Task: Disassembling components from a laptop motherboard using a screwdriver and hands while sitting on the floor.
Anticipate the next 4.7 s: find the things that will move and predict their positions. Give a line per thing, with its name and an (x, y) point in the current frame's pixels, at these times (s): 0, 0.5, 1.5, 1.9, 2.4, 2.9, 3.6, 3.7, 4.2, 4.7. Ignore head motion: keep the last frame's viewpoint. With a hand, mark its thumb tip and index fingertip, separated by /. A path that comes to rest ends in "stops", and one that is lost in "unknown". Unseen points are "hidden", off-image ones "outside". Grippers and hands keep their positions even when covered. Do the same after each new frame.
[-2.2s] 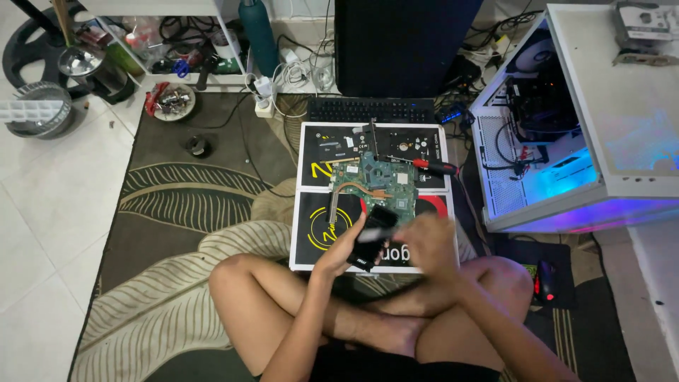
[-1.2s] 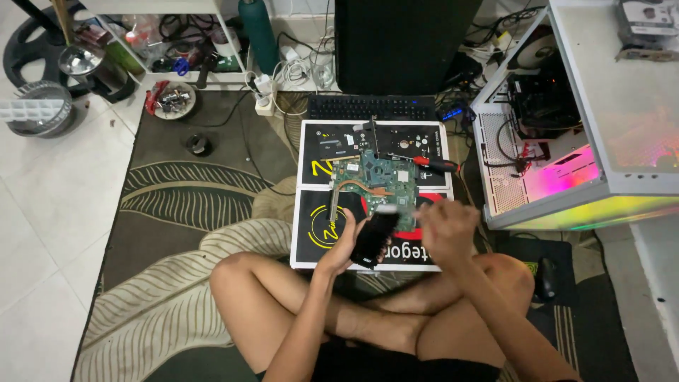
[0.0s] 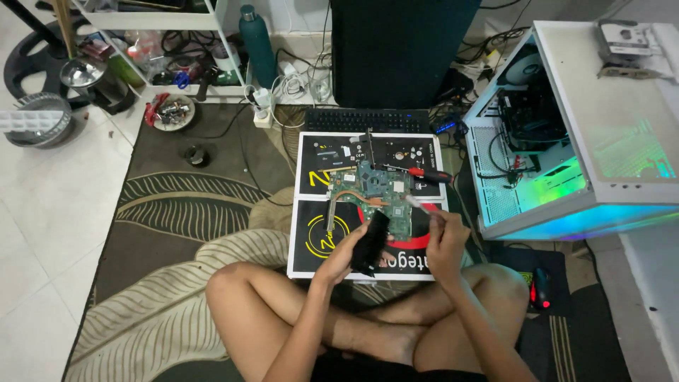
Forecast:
toothbrush with clear and red handle: (430, 213) (391, 250) (387, 256) (380, 269) (389, 266) (408, 233) (391, 250) (371, 285) (402, 238) (393, 249)
left hand: (368, 225)/(379, 215) (353, 217)/(376, 213) (359, 221)/(373, 214) stops
right hand: (433, 218)/(431, 217) (399, 262)/(394, 249) (418, 268)/(388, 253) (409, 275)/(374, 259) (435, 279)/(430, 277) (420, 266)/(396, 242) (406, 276)/(387, 248) (385, 301)/(374, 273) (413, 265)/(397, 252) (412, 260)/(393, 247)

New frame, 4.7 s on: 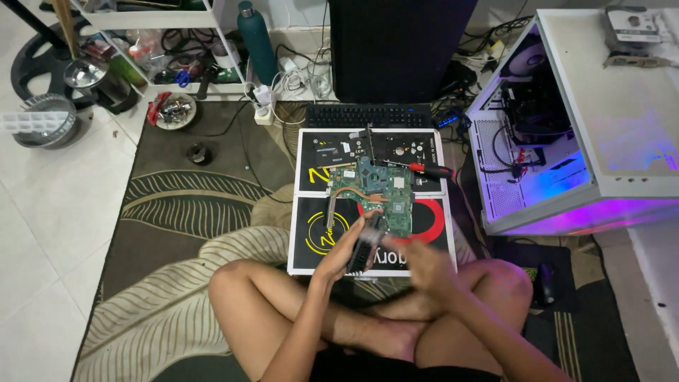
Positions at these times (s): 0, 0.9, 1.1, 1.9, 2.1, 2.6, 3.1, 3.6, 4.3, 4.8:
toothbrush with clear and red handle: (394, 244) (415, 215) (405, 241) (402, 249) (409, 238) (418, 233) (383, 236) (411, 227) (419, 237) (380, 250)
left hand: (362, 216)/(377, 209) (381, 258)/(380, 221) (382, 263)/(380, 224) (379, 259)/(381, 229) (380, 260)/(381, 231) (381, 250)/(374, 225) (385, 258)/(370, 227) (385, 257)/(376, 226) (358, 224)/(359, 218) (349, 222)/(359, 208)
right hand: (413, 256)/(393, 242) (417, 227)/(416, 218) (406, 246)/(405, 235) (416, 262)/(407, 253) (422, 255)/(413, 248) (422, 245)/(417, 237) (395, 241)/(387, 236) (423, 238)/(416, 236) (429, 247)/(420, 237) (400, 262)/(380, 251)

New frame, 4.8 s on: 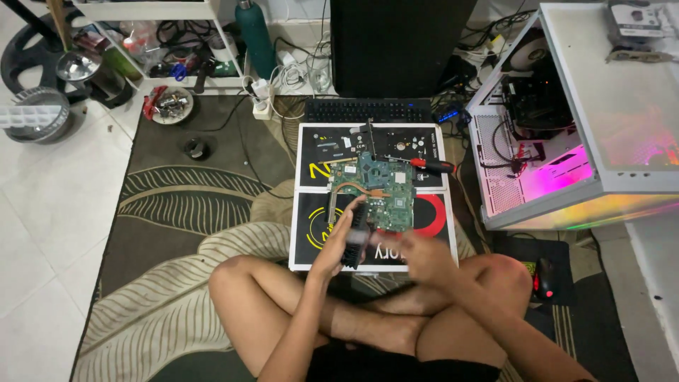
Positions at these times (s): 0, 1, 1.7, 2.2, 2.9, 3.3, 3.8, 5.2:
toothbrush with clear and red handle: (381, 240) (394, 220) (384, 240) (381, 250) (397, 218) (386, 235) (383, 237) (401, 217)
left hand: (349, 212)/(360, 197) (351, 214)/(364, 202) (354, 216)/(367, 203) (355, 214)/(371, 200) (351, 212)/(364, 199) (354, 213)/(355, 208) (353, 215)/(351, 209) (336, 201)/(369, 196)
right hand: (401, 252)/(381, 241) (405, 244)/(390, 233) (416, 255)/(391, 248) (392, 261)/(389, 251) (411, 239)/(393, 228) (410, 261)/(386, 235) (414, 250)/(384, 238) (427, 246)/(395, 235)

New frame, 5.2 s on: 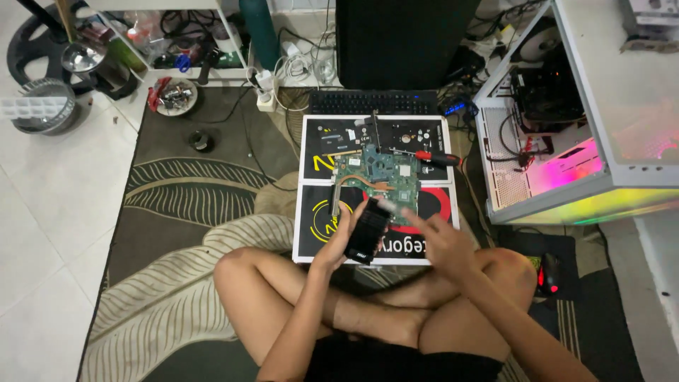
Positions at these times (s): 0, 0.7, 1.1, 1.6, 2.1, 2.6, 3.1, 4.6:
toothbrush with clear and red handle: (408, 216) (399, 223) (380, 253) (408, 213) (383, 253) (408, 223) (389, 247) (388, 240)
left hand: (343, 199)/(377, 195) (333, 203)/(376, 197) (330, 206)/(374, 199) (330, 206)/(375, 201) (329, 204)/(374, 195) (333, 203)/(376, 196) (338, 203)/(376, 199) (347, 204)/(380, 203)
right hand: (434, 246)/(402, 235) (417, 242)/(392, 227) (407, 256)/(383, 241) (425, 240)/(398, 218) (410, 258)/(381, 246) (420, 238)/(407, 231) (413, 248)/(389, 239) (394, 231)/(403, 237)

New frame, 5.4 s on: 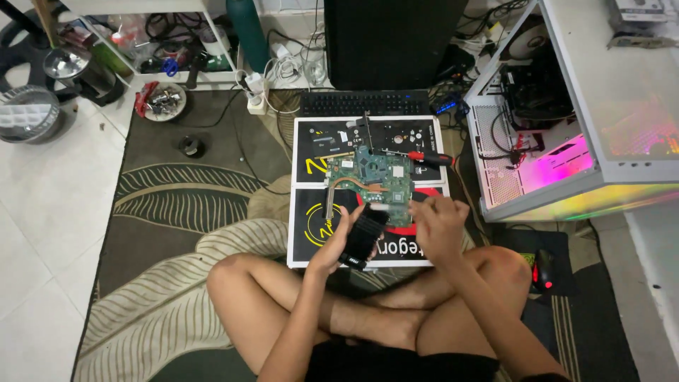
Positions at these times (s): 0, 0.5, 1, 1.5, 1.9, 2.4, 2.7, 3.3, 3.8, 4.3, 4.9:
toothbrush with clear and red handle: (403, 209) (373, 253) (403, 209) (385, 236) (406, 211) (389, 227) (387, 223) (398, 216) (397, 215) (394, 214) (388, 225)
left hand: (341, 205)/(371, 202) (326, 202)/(371, 200) (321, 204)/(370, 201) (325, 202)/(370, 199) (325, 202)/(369, 197) (371, 230)/(364, 204) (375, 225)/(369, 201) (367, 223)/(367, 197) (366, 222)/(370, 198) (366, 223)/(366, 199) (373, 225)/(369, 201)
right hand: (409, 222)/(406, 215) (381, 247)/(381, 243) (402, 215)/(404, 216) (397, 236)/(401, 237) (409, 224)/(405, 225) (391, 228)/(395, 222) (398, 224)/(402, 214) (487, 291)/(504, 283) (484, 294)/(493, 293) (459, 285)/(467, 280) (388, 232)/(393, 217)

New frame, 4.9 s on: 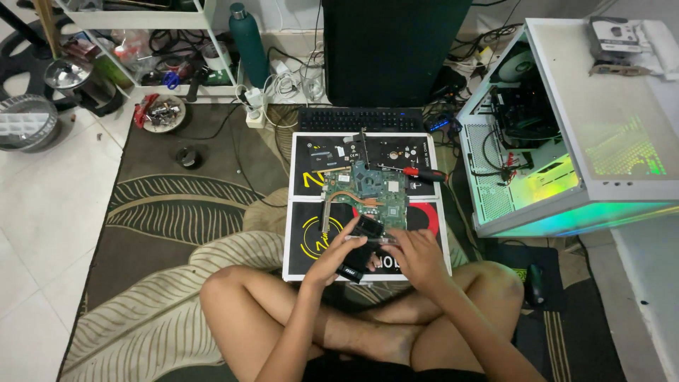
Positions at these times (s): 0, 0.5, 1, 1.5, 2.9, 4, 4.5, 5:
toothbrush with clear and red handle: (383, 240) (400, 236) (372, 258) (395, 230) (406, 223) (395, 236) (373, 274) (395, 237)
left hand: (368, 240)/(364, 216) (353, 219)/(364, 212) (342, 212)/(365, 210) (321, 214)/(368, 214) (361, 235)/(364, 217) (350, 220)/(366, 214) stops
right hand: (382, 248)/(388, 233) (403, 246)/(398, 241) (386, 256)/(385, 253) (396, 236)/(403, 240) (410, 229)/(408, 221) (410, 256)/(384, 238) (397, 278)/(368, 266) (412, 256)/(391, 243)

